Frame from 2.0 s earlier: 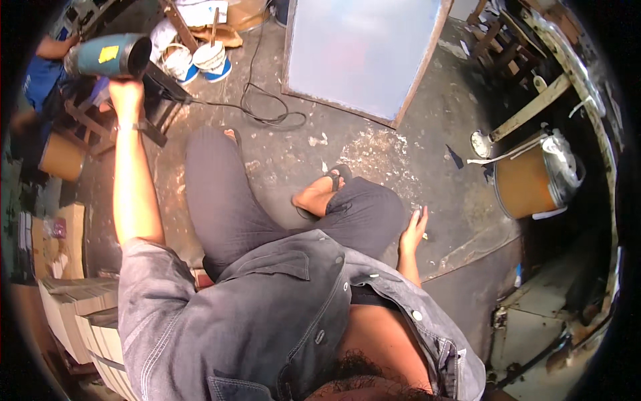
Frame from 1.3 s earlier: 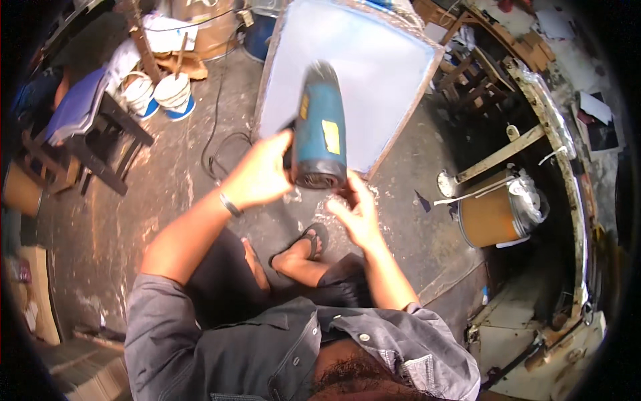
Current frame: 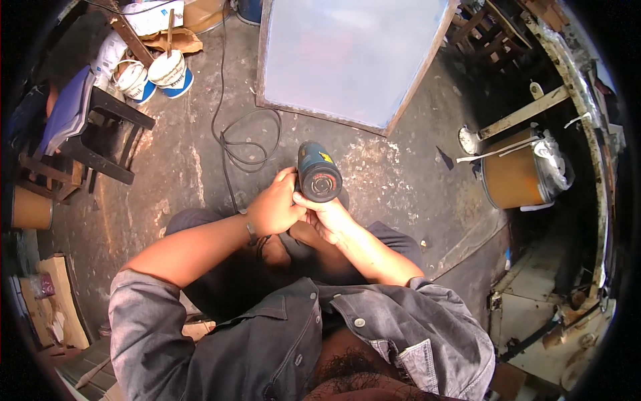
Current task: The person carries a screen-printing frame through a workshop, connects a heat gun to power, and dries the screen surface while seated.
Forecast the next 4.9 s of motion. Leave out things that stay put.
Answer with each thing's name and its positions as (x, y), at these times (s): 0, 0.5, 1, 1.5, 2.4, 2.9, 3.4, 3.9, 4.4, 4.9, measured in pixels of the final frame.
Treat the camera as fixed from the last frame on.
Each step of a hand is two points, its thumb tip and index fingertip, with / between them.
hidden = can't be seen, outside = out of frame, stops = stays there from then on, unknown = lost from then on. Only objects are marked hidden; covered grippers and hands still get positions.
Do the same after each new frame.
teal corded heat gun: (319, 172) (355, 182) (486, 203) (550, 176) (548, 143) (503, 156) (409, 162) (315, 131) (329, 34) (431, 20)
left hand: (302, 202)/(299, 171) (314, 201)/(320, 167) (256, 228)/(272, 219) (287, 257)/(307, 246) (278, 231)/(275, 222) (266, 216)/(263, 208) (266, 226)/(271, 222) (283, 226)/(292, 203) (286, 210)/(292, 181) (283, 202)/(287, 173)
right hand: (296, 193)/(297, 183) (326, 201)/(322, 191) (476, 259)/(456, 218) (527, 249)/(519, 188) (517, 192)/(510, 148) (481, 205)/(473, 172) (398, 208)/(392, 185) (314, 188)/(308, 165) (319, 129)/(309, 82) (406, 102)/(388, 55)

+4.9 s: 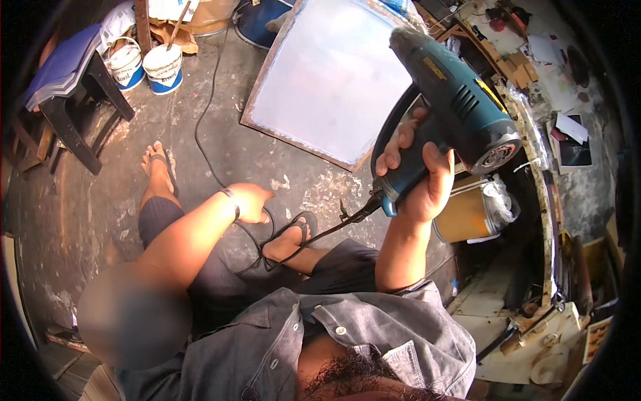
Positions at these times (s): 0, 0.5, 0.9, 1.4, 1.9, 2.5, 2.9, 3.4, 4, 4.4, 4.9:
teal corded heat gun: (456, 98) (484, 139) (432, 121) (473, 194) (369, 189) (420, 209) (338, 209) (367, 218) (322, 227) (331, 233) (328, 228)
right hand: (431, 145)/(418, 111) (452, 161)/(454, 137) (420, 182)/(401, 142) (438, 222)/(441, 194) (345, 246)/(353, 215) (376, 241)/(385, 210) (315, 267)/(312, 254) (326, 260)/(338, 240) (303, 265)/(317, 235) (297, 273)/(313, 253) (306, 267)/(305, 249)

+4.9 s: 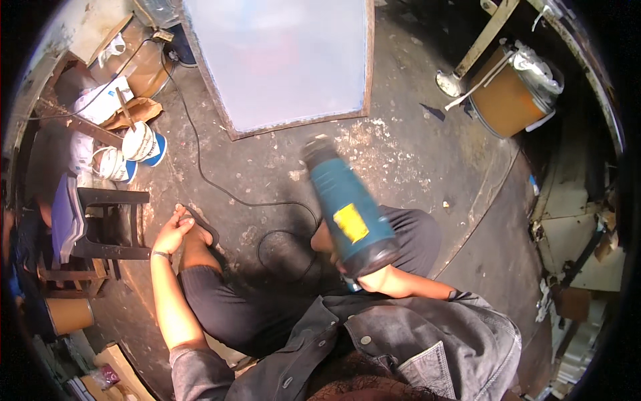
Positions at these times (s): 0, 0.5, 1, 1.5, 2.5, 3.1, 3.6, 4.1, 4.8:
teal corded heat gun: (348, 207) (362, 186) (371, 192) (420, 121) (341, 157) (350, 168) (406, 175) (437, 178) (363, 188)
left hand: (189, 219)/(184, 205) (195, 217)/(188, 204) (200, 226)/(194, 207) (205, 231)/(198, 204) (211, 223)/(201, 209) (210, 217)/(201, 206) (204, 219)/(198, 207) stops
right hand: (341, 259)/(333, 241) (349, 254)/(347, 238) (358, 261)/(347, 216) (387, 213)/(392, 140) (309, 262)/(309, 209) (338, 240)/(334, 216) (370, 233)/(374, 187) (398, 238)/(398, 181) (350, 254)/(350, 232)

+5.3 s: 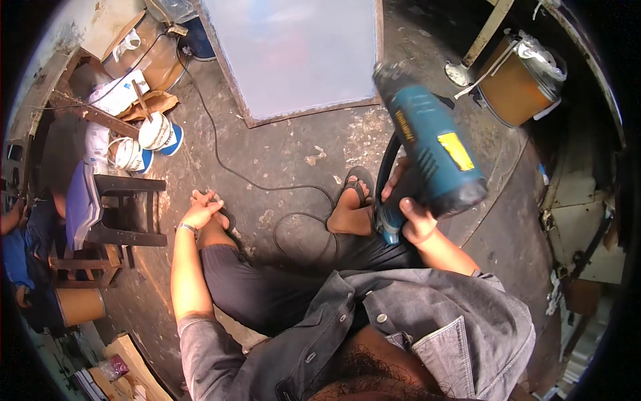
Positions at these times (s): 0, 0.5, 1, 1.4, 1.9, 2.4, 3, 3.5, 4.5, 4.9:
teal corded heat gun: (429, 140) (443, 139) (422, 151) (387, 156) (319, 199) (303, 203) (318, 196) (369, 161) (384, 160) (418, 155)
right hand: (402, 202)/(397, 160) (413, 205)/(406, 152) (400, 201)/(400, 167) (364, 226)/(358, 200) (329, 250)/(325, 210) (324, 250)/(317, 197) (335, 246)/(326, 204) (362, 224)/(357, 195) (385, 209)/(373, 183) (391, 198)/(398, 174)

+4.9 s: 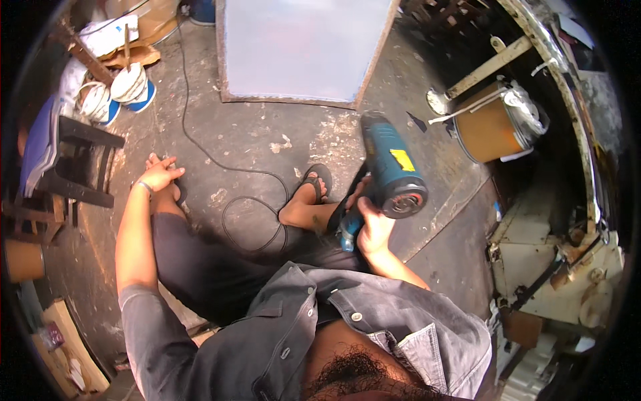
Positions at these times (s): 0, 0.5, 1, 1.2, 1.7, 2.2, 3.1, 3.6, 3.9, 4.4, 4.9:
teal corded heat gun: (391, 164) (284, 192) (378, 146) (307, 148) (450, 101) (329, 95) (344, 113) (393, 152) (471, 144) (410, 108) (363, 142)
right hand: (355, 199)/(366, 178) (296, 248)/(292, 208) (338, 202)/(336, 185) (302, 214)/(291, 189) (395, 147)/(405, 100) (319, 183)/(310, 160) (327, 197)/(317, 144) (374, 192)/(373, 169) (436, 196)/(439, 149) (379, 209)/(356, 140) (361, 198)/(350, 165)

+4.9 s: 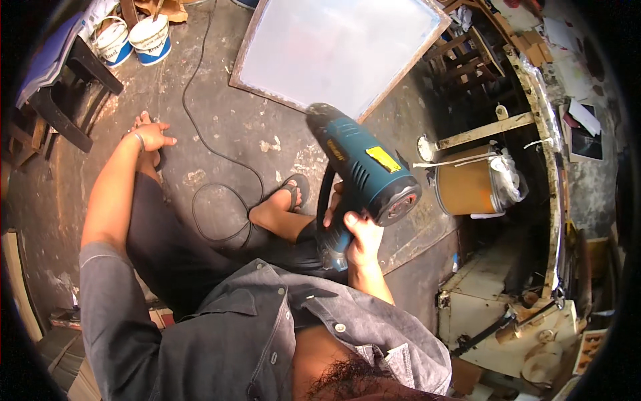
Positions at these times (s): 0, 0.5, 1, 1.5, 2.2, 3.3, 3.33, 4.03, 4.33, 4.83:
teal corded heat gun: (363, 164) (385, 170) (366, 159) (427, 153) (461, 135) (502, 118) (501, 119) (390, 220) (452, 197) (333, 221)
left hand: (171, 141)/(165, 122) (171, 140)/(164, 122) (174, 143)/(168, 122) (175, 142)/(170, 119) (180, 139)/(174, 117) (178, 140)/(172, 118) (179, 140)/(173, 118) (236, 56)/(254, 23) (226, 72)/(248, 39) (205, 118)/(219, 83)
right hand: (348, 215)/(342, 182) (355, 209)/(358, 182) (325, 218)/(334, 177) (387, 195)/(390, 163) (417, 168)/(423, 136) (465, 131)/(467, 109) (464, 131)/(465, 110) (399, 282)/(377, 228) (425, 258)/(421, 213) (341, 286)/(334, 243)

